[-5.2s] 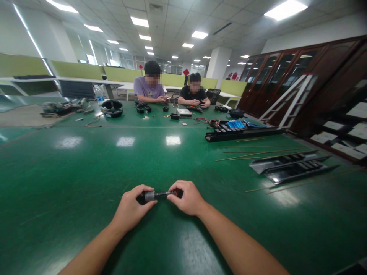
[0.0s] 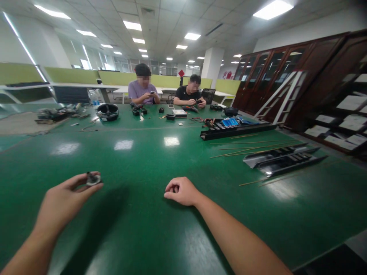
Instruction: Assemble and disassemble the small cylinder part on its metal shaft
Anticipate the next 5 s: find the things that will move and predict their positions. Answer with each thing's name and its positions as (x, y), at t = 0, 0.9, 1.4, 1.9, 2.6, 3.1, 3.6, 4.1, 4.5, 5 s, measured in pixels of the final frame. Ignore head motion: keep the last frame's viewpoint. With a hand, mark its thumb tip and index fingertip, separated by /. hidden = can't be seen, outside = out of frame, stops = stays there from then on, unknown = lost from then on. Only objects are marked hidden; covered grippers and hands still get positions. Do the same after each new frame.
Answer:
grey and black cylinder with metal shaft: hidden (152, 197) (149, 192) (148, 194) (152, 189) (152, 190) (153, 193) stops
right hand: (165, 197)/(166, 193) (161, 204)/(161, 192) (159, 207)/(160, 194) (160, 206)/(160, 195) (160, 206)/(160, 195) (161, 201)/(161, 192) (160, 201)/(160, 190) (161, 201)/(160, 195) (162, 196)/(160, 194) (162, 196)/(161, 194)

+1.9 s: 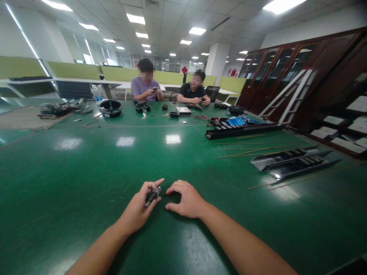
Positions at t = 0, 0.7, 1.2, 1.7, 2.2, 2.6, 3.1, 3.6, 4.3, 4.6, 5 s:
left hand: (158, 197)/(157, 194) (160, 196)/(162, 186) (160, 197)/(163, 183) (161, 200)/(163, 191) (162, 202)/(164, 192) (163, 200)/(165, 190) (162, 200)/(165, 191) (162, 200)/(164, 191) (161, 199)/(163, 190) (161, 198)/(162, 188) (160, 197)/(162, 187)
right hand: (166, 209)/(166, 197) (166, 209)/(166, 197) (167, 203)/(167, 194) (167, 203)/(166, 192) (167, 203)/(166, 197) (168, 198)/(167, 196) (168, 198)/(167, 196) (169, 198)/(167, 195) (169, 197)/(168, 194) (169, 195)/(169, 193) (171, 193)/(170, 191)

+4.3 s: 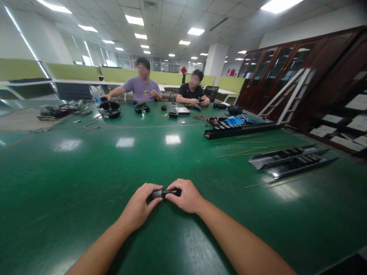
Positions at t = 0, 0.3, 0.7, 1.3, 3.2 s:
left hand: (159, 199)/(162, 189) (159, 197)/(161, 187) (158, 196)/(160, 186) (155, 194)/(157, 185) (145, 212)/(149, 195)
right hand: (167, 196)/(167, 193) (168, 194)/(167, 192) (169, 193)/(168, 191) (171, 189)/(171, 188) (171, 196)/(171, 194)

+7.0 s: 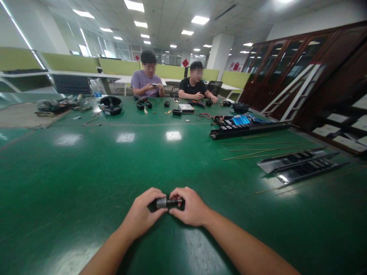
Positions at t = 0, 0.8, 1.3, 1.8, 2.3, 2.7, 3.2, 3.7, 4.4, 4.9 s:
grey and black cylinder with metal shaft: (161, 203) (161, 199) (157, 198) (158, 195) (158, 198) (161, 200) stops
left hand: (165, 207)/(167, 199) (165, 204)/(165, 195) (162, 202)/(159, 196) (164, 202)/(159, 185) (166, 204)/(162, 195) (167, 205)/(164, 196) (164, 204)/(166, 192) (167, 207)/(167, 198) stops
right hand: (171, 213)/(171, 202) (173, 208)/(170, 200) (171, 211)/(167, 190) (171, 208)/(168, 204) (171, 208)/(168, 205) (172, 207)/(169, 202) (169, 209)/(169, 199) (170, 207)/(169, 202) stops

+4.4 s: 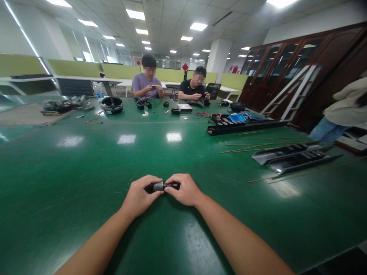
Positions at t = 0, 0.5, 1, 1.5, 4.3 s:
left hand: (162, 190)/(162, 182) (162, 190)/(162, 182) (162, 189)/(161, 182) (160, 188)/(160, 180) (152, 196)/(156, 185)

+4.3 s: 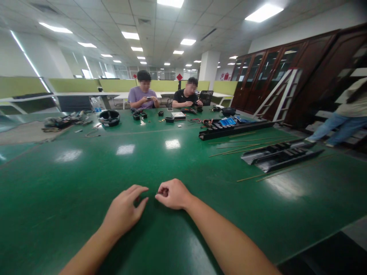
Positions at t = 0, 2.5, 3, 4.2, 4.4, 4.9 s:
grey and black cylinder with metal shaft: hidden (98, 192) (145, 198) (147, 195) stops
left hand: (143, 200)/(147, 190) (103, 196)/(99, 180) (151, 202)/(154, 194) (151, 199)/(151, 192) stops
right hand: (158, 196)/(159, 196) (155, 201)/(157, 195) (166, 198)/(154, 187) (158, 200)/(154, 193) stops

